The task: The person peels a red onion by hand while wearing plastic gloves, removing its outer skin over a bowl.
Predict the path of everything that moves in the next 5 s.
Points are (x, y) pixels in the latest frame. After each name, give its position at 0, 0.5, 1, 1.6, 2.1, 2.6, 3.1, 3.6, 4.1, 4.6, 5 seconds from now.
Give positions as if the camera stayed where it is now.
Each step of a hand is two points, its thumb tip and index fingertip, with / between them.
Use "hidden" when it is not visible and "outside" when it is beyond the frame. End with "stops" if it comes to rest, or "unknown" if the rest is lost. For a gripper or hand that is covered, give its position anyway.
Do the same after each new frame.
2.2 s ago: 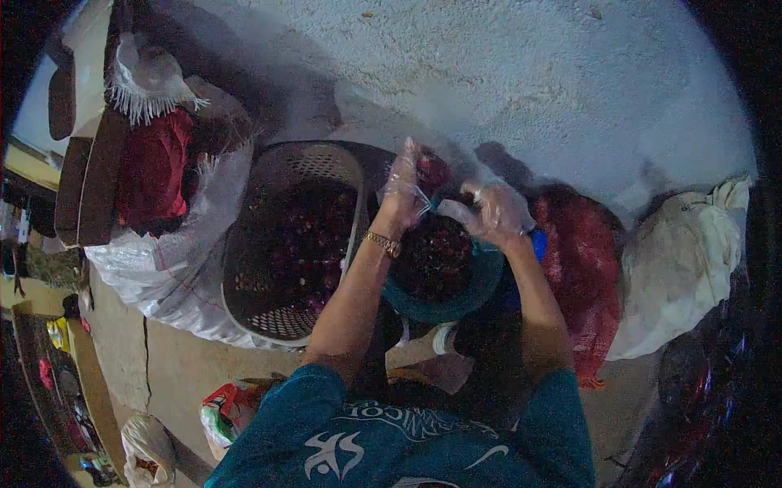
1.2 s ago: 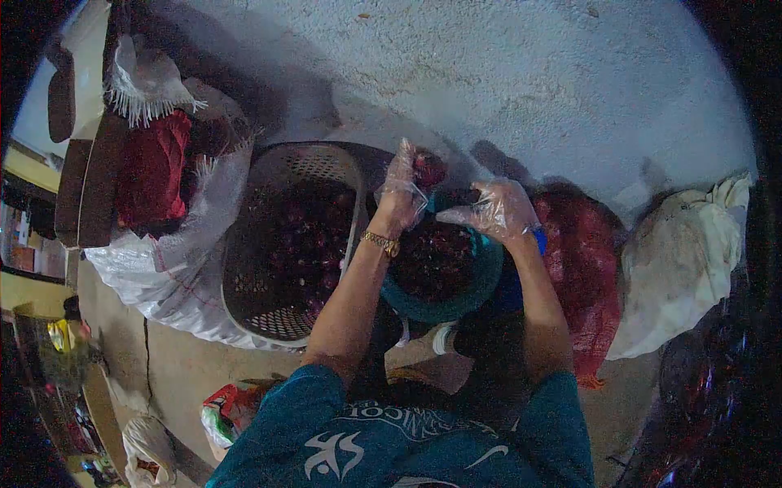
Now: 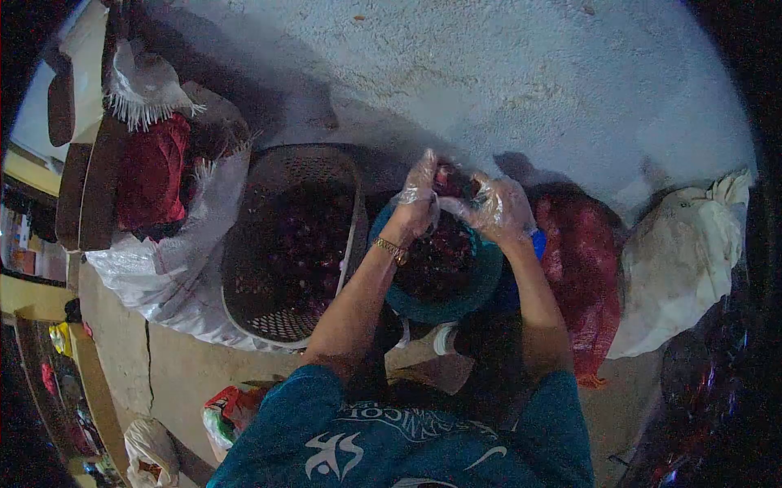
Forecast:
red onion: (448, 181) (446, 178) (445, 177) (448, 182) (441, 192) (434, 193) (420, 181) (419, 178) (429, 180) (443, 184) (442, 183)
small dark knife: (468, 185) (465, 182) (462, 179) (463, 182) (460, 201) (453, 215) (447, 220) (453, 206) (460, 193) stops
left hand: (428, 153)/(454, 169) (426, 149)/(441, 169) (425, 149)/(438, 167) (435, 154)/(445, 171) (432, 155)/(446, 167) (421, 155)/(435, 170) (387, 159)/(419, 157) (411, 165)/(425, 165) (411, 158)/(427, 157) (425, 158)/(441, 168) (424, 156)/(442, 165)
right hand: (448, 209)/(473, 179) (447, 201)/(475, 178) (447, 195)/(469, 184) (451, 196)/(467, 189) (443, 210)/(458, 197) (436, 230)/(460, 216) (438, 235)/(458, 221) (447, 207)/(463, 207) (446, 215)/(469, 179) (441, 211)/(462, 181) (442, 207)/(463, 185)

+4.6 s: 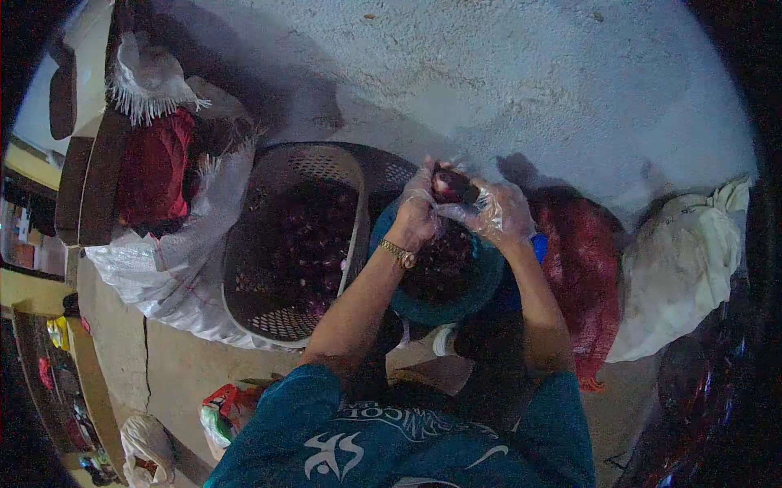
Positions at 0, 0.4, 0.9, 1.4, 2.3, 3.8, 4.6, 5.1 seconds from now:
red onion: (450, 185) (449, 184) (448, 187) (446, 192) (447, 185) (442, 190) (422, 178) (434, 178)
left hand: (432, 159)/(448, 170) (431, 157)/(449, 166) (441, 157)/(449, 168) (443, 168)/(452, 174) (416, 151)/(442, 165) (411, 163)/(439, 176) (397, 163)/(422, 161) (405, 154)/(429, 160)
right hand: (448, 212)/(468, 183) (448, 209)/(470, 187) (449, 208)/(465, 190) (456, 211)/(469, 196) (444, 214)/(463, 194) (439, 214)/(461, 203) (464, 206)/(471, 198) (447, 214)/(473, 189)

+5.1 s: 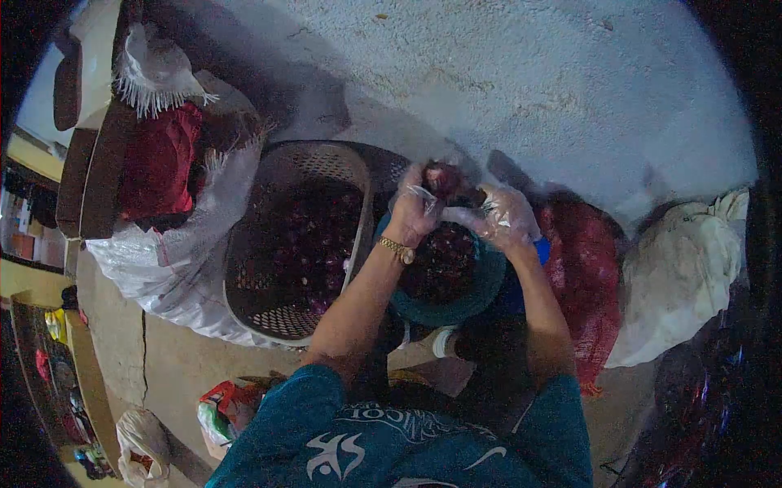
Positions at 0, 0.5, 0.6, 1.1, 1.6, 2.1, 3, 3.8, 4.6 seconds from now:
red onion: (442, 179) (458, 184) (459, 184) (458, 182) (454, 179) (457, 179) (448, 181) (459, 186) (459, 185)
left hand: (414, 155)/(437, 161) (436, 155)/(459, 169) (437, 156)/(460, 169) (435, 156)/(458, 168) (432, 156)/(452, 168) (434, 156)/(455, 167) (423, 150)/(448, 160) (451, 159)/(469, 174) (455, 166)/(465, 168)
right hand: (455, 216)/(480, 192) (455, 211)/(477, 183) (453, 209)/(475, 180) (456, 205)/(470, 178) (460, 206)/(476, 191) (464, 203)/(481, 181) (459, 207)/(477, 194) (466, 199)/(479, 195) (464, 202)/(491, 177)

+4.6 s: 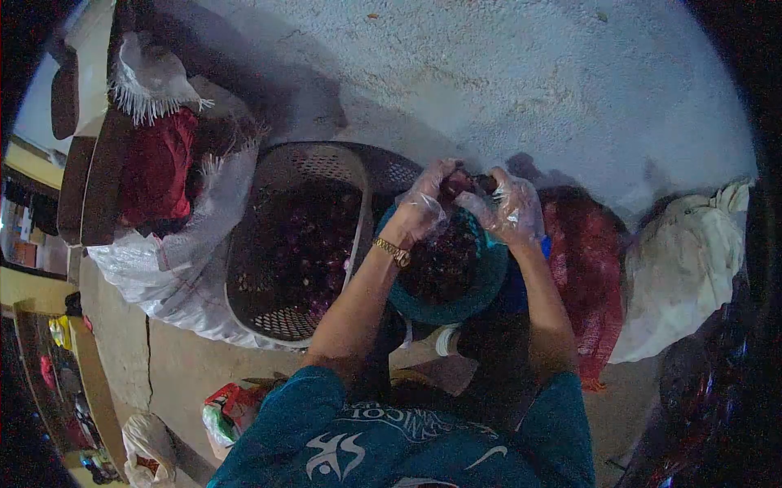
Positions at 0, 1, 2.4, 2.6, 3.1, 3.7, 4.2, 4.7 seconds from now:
red onion: (456, 183) (452, 178) (463, 181) (462, 182) (461, 187) (459, 186) (456, 188) (461, 203)
small dark knife: (483, 183) (477, 200) (484, 183) (483, 182) hidden hidden hidden hidden
left hand: (451, 164)/(461, 166) (442, 151)/(458, 167) (458, 166)/(471, 164) (459, 166)/(472, 165) (461, 171)/(475, 162) (459, 169)/(472, 164) (459, 172)/(469, 164) (471, 189)/(484, 181)
right hand: (461, 200)/(488, 174) (459, 216)/(478, 191) (461, 199)/(484, 180) (461, 200)/(488, 181) (473, 194)/(490, 182) (472, 194)/(482, 187) (469, 206)/(481, 195) (470, 209)/(481, 200)

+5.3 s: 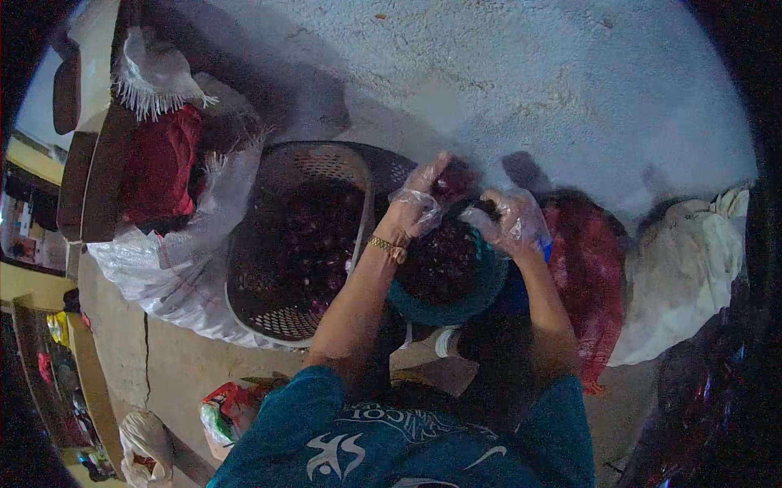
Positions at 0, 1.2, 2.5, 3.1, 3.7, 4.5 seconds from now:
red onion: (453, 181) (458, 189) (429, 174) (425, 174) (422, 177) (446, 182)
left hand: (443, 154)/(462, 162) (451, 163)/(469, 178) (414, 155)/(433, 159) (410, 154)/(423, 158) (408, 159)/(420, 161) (438, 164)/(450, 163)
right hand: (464, 219)/(486, 205) (460, 211)/(481, 193) (455, 230)/(483, 219) (458, 212)/(482, 207) (459, 217)/(485, 206) (465, 207)/(493, 180)

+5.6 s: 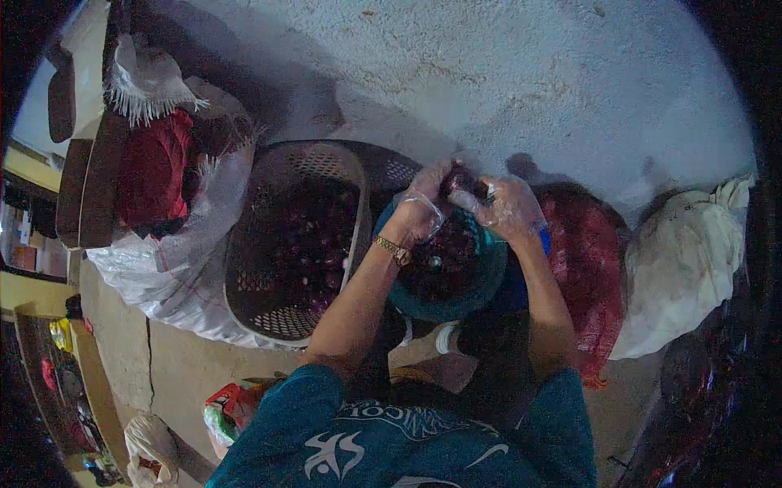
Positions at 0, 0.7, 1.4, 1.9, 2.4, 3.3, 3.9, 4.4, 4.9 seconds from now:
red onion: (458, 183) (458, 183) (458, 182) (456, 182) (456, 186) (440, 183) (451, 192) (451, 193) (434, 177)
small dark knife: (478, 188) (479, 187) (478, 187) (479, 185) (479, 189) (472, 203) (473, 194) (482, 197) (454, 221)
left hand: (453, 166)/(462, 168) (452, 162)/(462, 165) (453, 161)/(463, 164) (452, 161)/(462, 165) (459, 185)/(466, 173) (432, 152)/(451, 166) (454, 167)/(459, 186) (450, 160)/(453, 186) (418, 144)/(450, 166)
right hand: (457, 201)/(481, 186) (459, 203)/(485, 177) (456, 200)/(480, 187) (459, 203)/(485, 181) (460, 207)/(486, 180) (453, 220)/(481, 205) (457, 207)/(477, 188) (462, 200)/(473, 195) (441, 235)/(468, 227)

